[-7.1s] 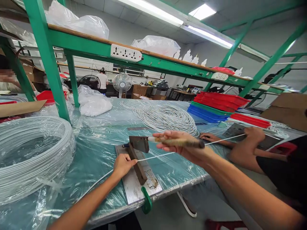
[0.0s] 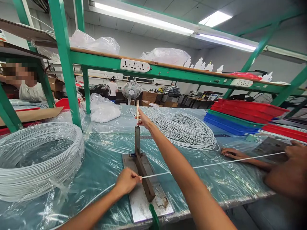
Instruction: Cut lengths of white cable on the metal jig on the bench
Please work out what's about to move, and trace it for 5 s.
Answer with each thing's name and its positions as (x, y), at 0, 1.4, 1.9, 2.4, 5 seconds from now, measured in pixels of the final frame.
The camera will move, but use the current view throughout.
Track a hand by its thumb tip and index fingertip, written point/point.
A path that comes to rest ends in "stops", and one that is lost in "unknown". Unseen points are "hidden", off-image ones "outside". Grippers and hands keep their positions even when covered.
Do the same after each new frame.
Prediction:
cutter lever with wooden handle: (138, 119) (167, 203) (172, 149) (139, 119) (139, 121)
white cable: (141, 178) (131, 176) (136, 190) (139, 197) (133, 176)
left hand: (141, 177)/(140, 184) (139, 175)/(138, 183) (145, 185)/(144, 194) (150, 192)/(144, 202) unknown
right hand: (139, 107)/(135, 114) (170, 224)/(167, 198) (179, 137)/(171, 142) (138, 107)/(135, 111) (136, 168)/(124, 173)

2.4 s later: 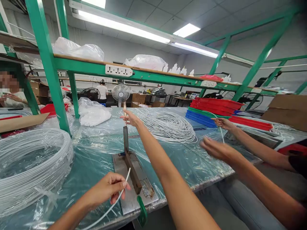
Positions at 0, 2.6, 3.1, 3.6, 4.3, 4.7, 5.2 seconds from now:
cutter lever with wooden handle: (125, 119) (125, 122) (125, 122) (125, 122) (125, 119) (145, 143) (151, 177)
white cable: (124, 187) (117, 169) (88, 183) (131, 170) (130, 172) (131, 170) (125, 173)
right hand: (123, 109)/(122, 112) (119, 161)/(110, 167) (85, 173)/(77, 188) unknown

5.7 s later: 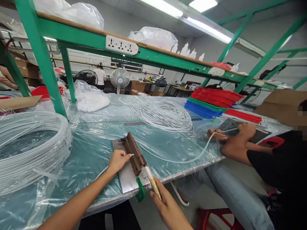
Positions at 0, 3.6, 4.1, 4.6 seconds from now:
cutter lever with wooden handle: (150, 175) (127, 106) stops
white cable: (125, 157) (91, 165) (84, 169) (112, 158)
right hand: (152, 185)/(150, 171) (92, 167)/(72, 163) (84, 164)/(73, 174) (77, 159)/(74, 174)

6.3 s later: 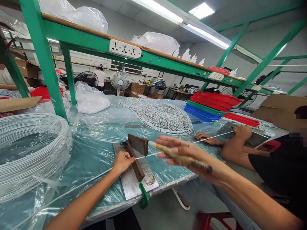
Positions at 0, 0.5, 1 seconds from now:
cutter lever with wooden handle: (158, 147) (160, 168) hidden
right hand: (170, 147)/(159, 139) (162, 179)/(155, 169) unknown

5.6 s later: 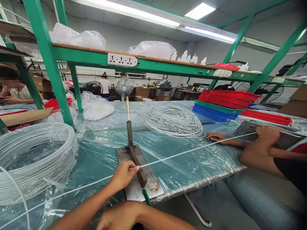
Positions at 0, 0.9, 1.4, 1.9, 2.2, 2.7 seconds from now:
cutter lever with wooden handle: (129, 116) (132, 114) (156, 155) (158, 174) (157, 175) (155, 144)
white cable: (134, 168) (134, 166) (134, 166) (132, 166) (132, 166) (124, 164)
left hand: (138, 166)/(136, 173) (138, 163)/(131, 169) (137, 164)/(131, 168) (138, 163)/(129, 168) (137, 163)/(129, 168) (131, 161)/(125, 167)

